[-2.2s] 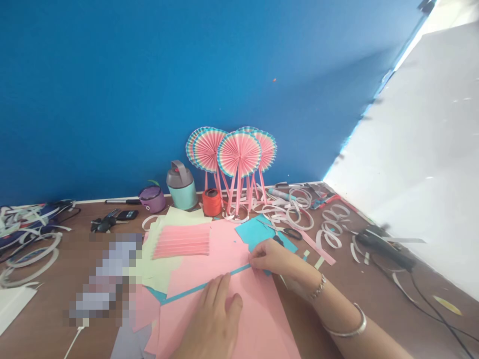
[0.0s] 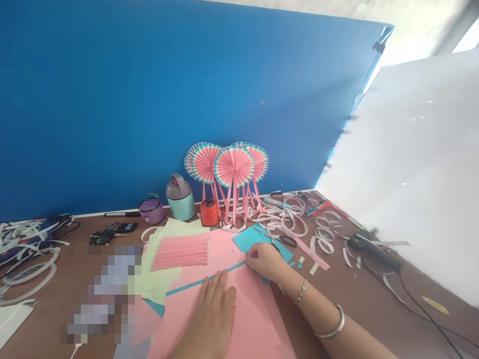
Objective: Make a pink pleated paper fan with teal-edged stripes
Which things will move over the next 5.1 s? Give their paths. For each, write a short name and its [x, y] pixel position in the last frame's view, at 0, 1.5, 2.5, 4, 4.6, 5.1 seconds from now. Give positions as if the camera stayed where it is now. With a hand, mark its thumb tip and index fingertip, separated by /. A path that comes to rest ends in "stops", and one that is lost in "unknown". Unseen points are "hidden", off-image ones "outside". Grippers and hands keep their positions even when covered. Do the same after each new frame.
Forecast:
left hand: [227, 304]/[232, 291] [225, 304]/[234, 289] [225, 307]/[234, 292] [236, 298]/[238, 290] [228, 301]/[231, 292] [226, 303]/[232, 294]
right hand: [253, 261]/[249, 264] [242, 260]/[250, 264] [250, 261]/[255, 269] [258, 266]/[258, 272] [261, 250]/[261, 255] [258, 242]/[246, 229]

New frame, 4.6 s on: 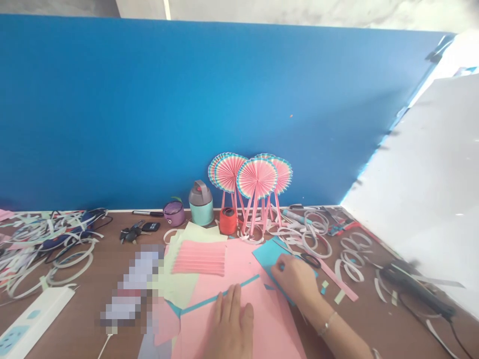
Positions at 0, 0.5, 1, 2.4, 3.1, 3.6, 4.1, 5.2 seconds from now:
teal square paper sheet: [273, 257] [276, 265] [278, 266] [279, 268] [299, 267] [280, 271] [283, 288] [302, 287]
left hand: [244, 317]/[248, 308] [243, 318]/[248, 310] [246, 319]/[250, 318] [204, 262]/[209, 251] [209, 267]/[216, 257] [259, 337]/[261, 323] [252, 322]/[257, 312] [253, 325]/[258, 318]
right hand: [280, 268]/[280, 273] [277, 259]/[265, 243] [269, 258]/[267, 264] [280, 252]/[274, 251] [267, 249]/[266, 254] [267, 242]/[268, 248] [277, 250]/[271, 250] [307, 275]/[293, 247]

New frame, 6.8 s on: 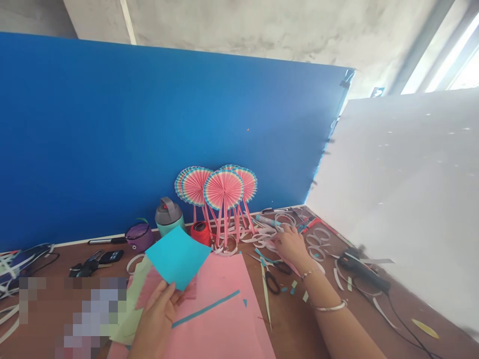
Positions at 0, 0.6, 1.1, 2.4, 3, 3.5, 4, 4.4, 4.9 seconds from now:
pale green paper strip: hidden hidden hidden hidden hidden hidden [213, 280] [207, 287] [198, 303]
left hand: [179, 278]/[179, 269] [178, 278]/[177, 266] [176, 276]/[161, 260] [179, 284]/[166, 264] [173, 284]/[170, 266] [175, 285]/[170, 266] [206, 284]/[205, 278] [194, 284]/[190, 296] [186, 302]/[184, 303]
right hand: [278, 240]/[272, 239] [280, 238]/[276, 235] [276, 240]/[270, 240] [285, 250]/[280, 254] unknown

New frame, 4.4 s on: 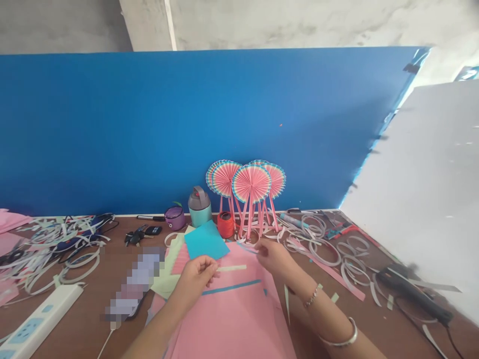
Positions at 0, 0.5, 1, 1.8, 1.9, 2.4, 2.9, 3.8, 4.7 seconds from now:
pale green paper strip: [231, 268] [223, 279] [196, 292] [197, 296] stops
left hand: [220, 263]/[216, 272] [214, 276]/[212, 277] [181, 290]/[189, 281] [179, 298]/[189, 283] [180, 297]/[188, 282] [178, 299]/[189, 280] [178, 301]/[190, 280] [191, 320]/[209, 304] [190, 329]/[208, 305]
right hand: [260, 257]/[254, 254] [233, 278]/[231, 280] [216, 288]/[204, 288] [219, 298]/[206, 287] stops

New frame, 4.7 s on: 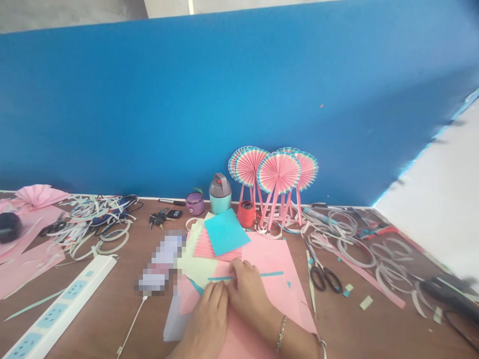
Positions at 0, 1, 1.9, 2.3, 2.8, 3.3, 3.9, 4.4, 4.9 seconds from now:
pale green paper strip: hidden hidden [320, 224] [259, 252] [258, 269] [258, 270] [279, 263] [282, 263] [281, 279]
left hand: [213, 309]/[229, 290] [233, 295]/[238, 281] [230, 287]/[242, 269] [247, 246]/[252, 249] [242, 265]/[240, 272] [239, 266]/[239, 275] [247, 263]/[246, 271] [252, 268]/[249, 277] [256, 271]/[251, 282]
right hand: [238, 286]/[230, 276] [333, 237]/[324, 234] [326, 222]/[326, 232] [274, 251]/[276, 258] [276, 272]/[271, 271] [276, 271]/[272, 269] [287, 258]/[281, 253] [280, 272]/[270, 259] [280, 282]/[272, 272]

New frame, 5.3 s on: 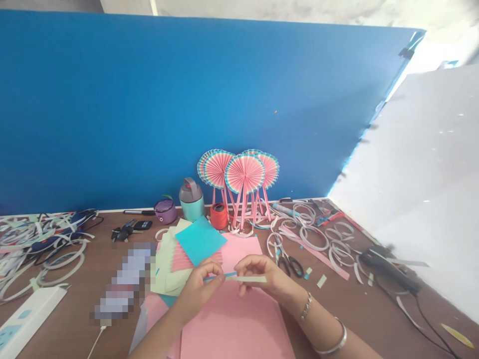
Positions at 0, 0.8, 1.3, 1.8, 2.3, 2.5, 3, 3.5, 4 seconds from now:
pale green paper strip: [248, 279] [245, 282] [242, 276] [224, 274] [227, 276] stops
left hand: [225, 274]/[220, 285] [224, 275]/[220, 284] [224, 274]/[223, 282] [215, 261]/[216, 274] [220, 275]/[213, 281] [218, 276]/[213, 282] [212, 276]/[211, 285] stops
right hand: [242, 282]/[237, 274] [245, 282]/[245, 281] [246, 280]/[241, 280] [235, 272]/[226, 278] [239, 274]/[227, 274] [241, 273]/[232, 268] [243, 272]/[234, 269] [247, 275]/[236, 268] [248, 276]/[237, 266]

